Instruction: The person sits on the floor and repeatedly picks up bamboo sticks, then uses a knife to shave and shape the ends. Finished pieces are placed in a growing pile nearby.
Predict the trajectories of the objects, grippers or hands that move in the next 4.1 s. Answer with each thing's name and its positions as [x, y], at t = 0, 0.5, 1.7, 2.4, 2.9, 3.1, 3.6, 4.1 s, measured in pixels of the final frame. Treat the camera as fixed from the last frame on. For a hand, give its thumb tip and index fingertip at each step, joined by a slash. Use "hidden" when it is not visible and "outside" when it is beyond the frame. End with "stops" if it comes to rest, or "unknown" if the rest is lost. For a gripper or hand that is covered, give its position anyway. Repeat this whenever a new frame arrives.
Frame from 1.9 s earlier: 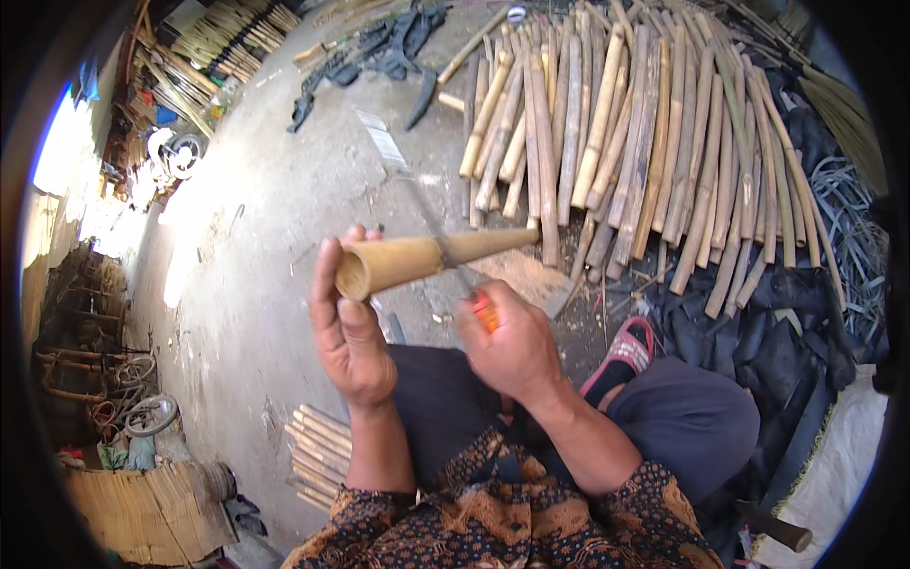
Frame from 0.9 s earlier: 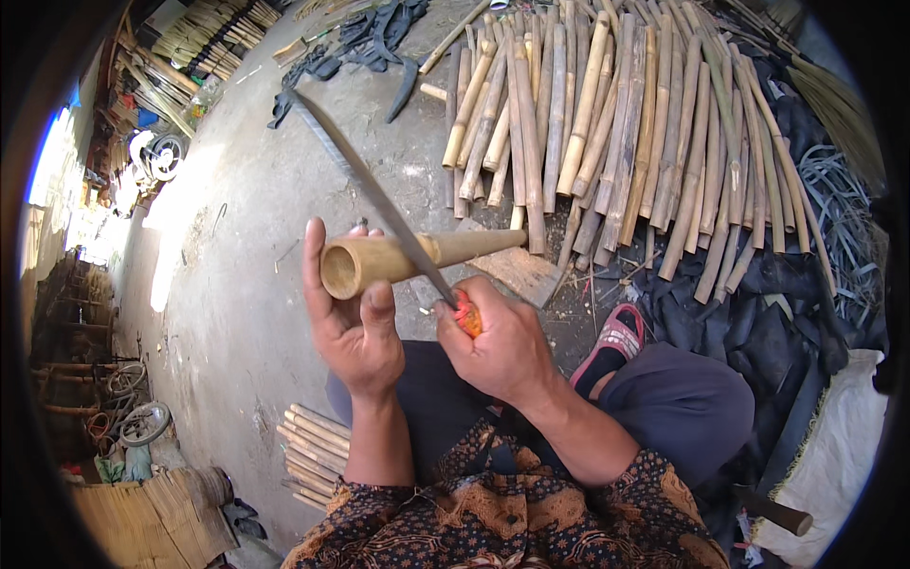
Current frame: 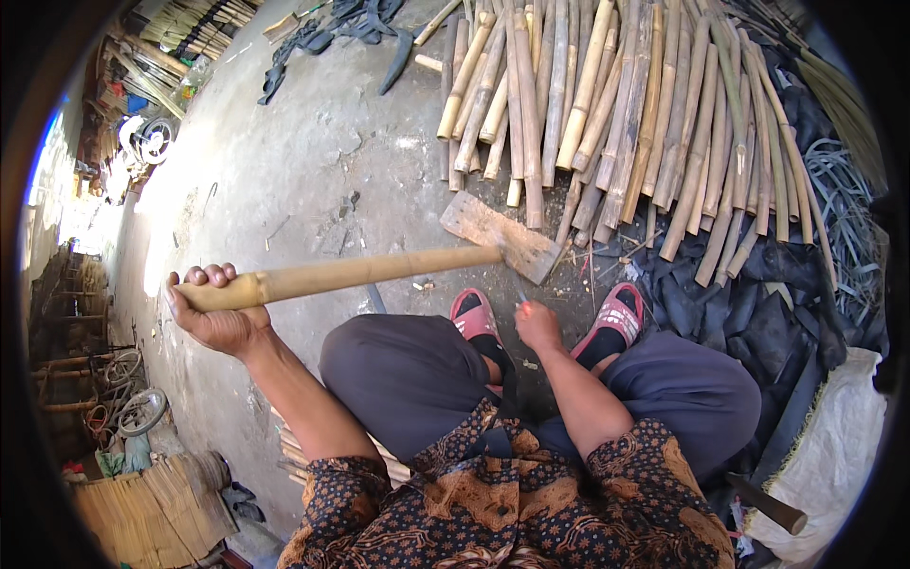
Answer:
long knife with orange handle: [512, 279] [512, 265] [523, 261] [511, 261] [517, 261] [528, 256] [532, 258] [512, 257]
yellow bamboo stick: [348, 272] [349, 267] [358, 268] [363, 264] [356, 265] [365, 261] [370, 266] [370, 270]
left hand: [171, 294]/[177, 274] [169, 311]/[171, 279] [183, 311]/[187, 291] [185, 304]/[198, 283] [167, 310]/[189, 285] [168, 302]/[192, 279] [164, 299]/[190, 288] [160, 309]/[189, 293]
right hand: [518, 309]/[527, 309] [524, 306]/[533, 309] [533, 303]/[540, 305] stops

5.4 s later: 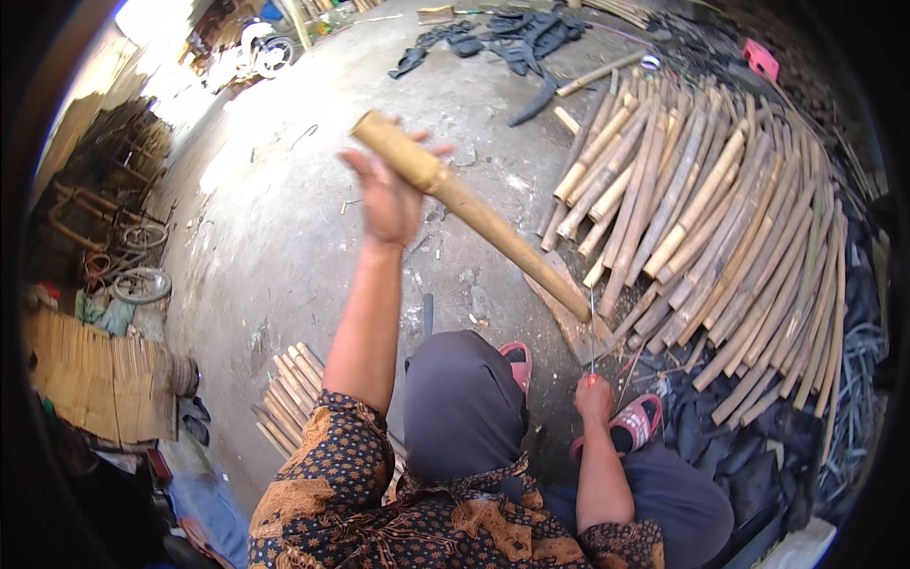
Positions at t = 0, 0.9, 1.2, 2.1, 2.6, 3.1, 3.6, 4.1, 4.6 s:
long knife with orange handle: [593, 334] [599, 345] [601, 351] [583, 354] [578, 339] [567, 334] [590, 348] stops
yellow bamboo stick: [476, 213] [369, 256] [358, 367] hidden hidden hidden hidden hidden hidden
pale bamboo stick: hidden hidden hidden hidden [768, 309] [770, 312] [774, 320] [726, 273] [393, 207]
left hand: [332, 163]/[403, 123] [395, 257]/[384, 269] [353, 347]/[344, 360] [448, 287]/[440, 278] [716, 382]/[704, 385] [732, 361]/[714, 378] [746, 326]/[743, 341] [708, 306]/[697, 294] [394, 247]/[387, 252]
right hand: [586, 377]/[588, 385] [588, 382]/[586, 395] [592, 382]/[589, 394] [570, 381]/[572, 389] [569, 365]/[562, 361] [549, 367]/[535, 366] [562, 359]/[552, 368] [568, 367]/[562, 380] [571, 377]/[572, 381]

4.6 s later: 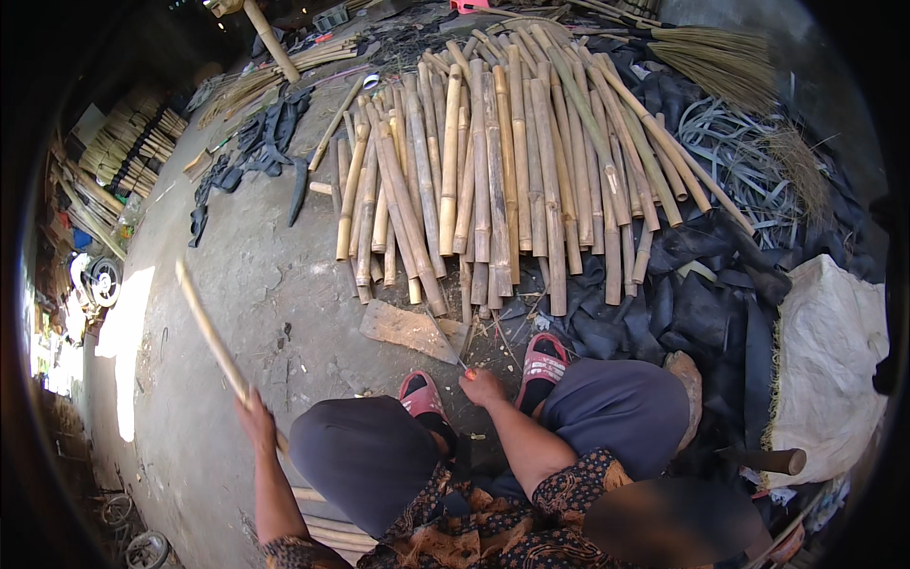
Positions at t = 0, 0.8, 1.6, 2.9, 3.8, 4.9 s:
long knife with orange handle: [454, 349] [447, 346] [431, 332] [439, 340] [342, 324] [355, 321]
brownish bamboo stick: [535, 168] [535, 168] [533, 159] [401, 140] [269, 347] [280, 335]
left hand: [255, 390]/[256, 397] [321, 461]/[320, 468] [552, 252]/[543, 261] [302, 164]/[305, 167] [142, 341]/[148, 341] [153, 327]/[158, 330]
right hand: [461, 379]/[469, 379] [458, 382]/[466, 383] [442, 371]/[444, 367] [442, 368]/[449, 376] [377, 366]/[389, 363] [383, 355]/[394, 356]

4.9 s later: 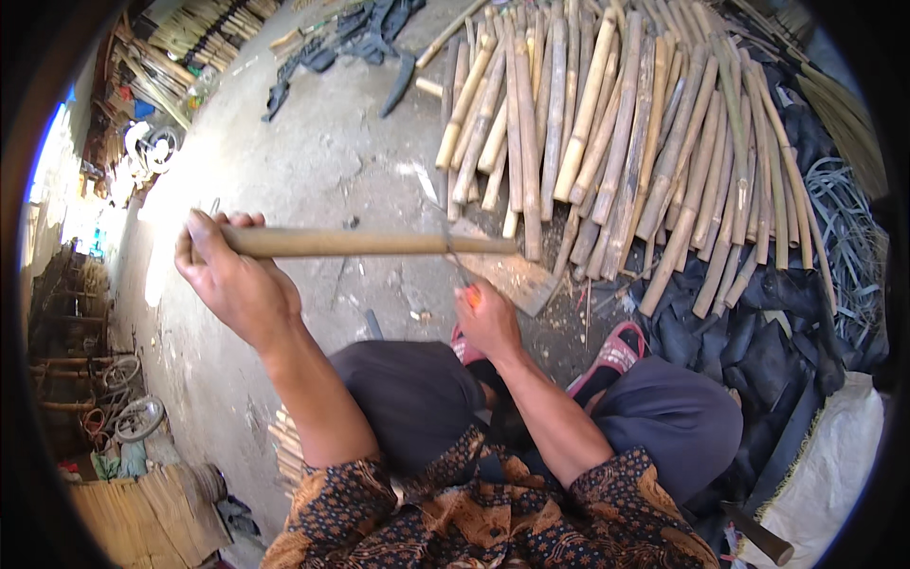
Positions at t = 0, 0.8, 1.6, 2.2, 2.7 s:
long knife with orange handle: [446, 242] [452, 250] [464, 254] [477, 250] [447, 239]
left hand: [194, 216]/[202, 217] [168, 260]/[197, 242] [164, 257]/[204, 245] [160, 250]/[188, 260] [156, 241]/[190, 263]

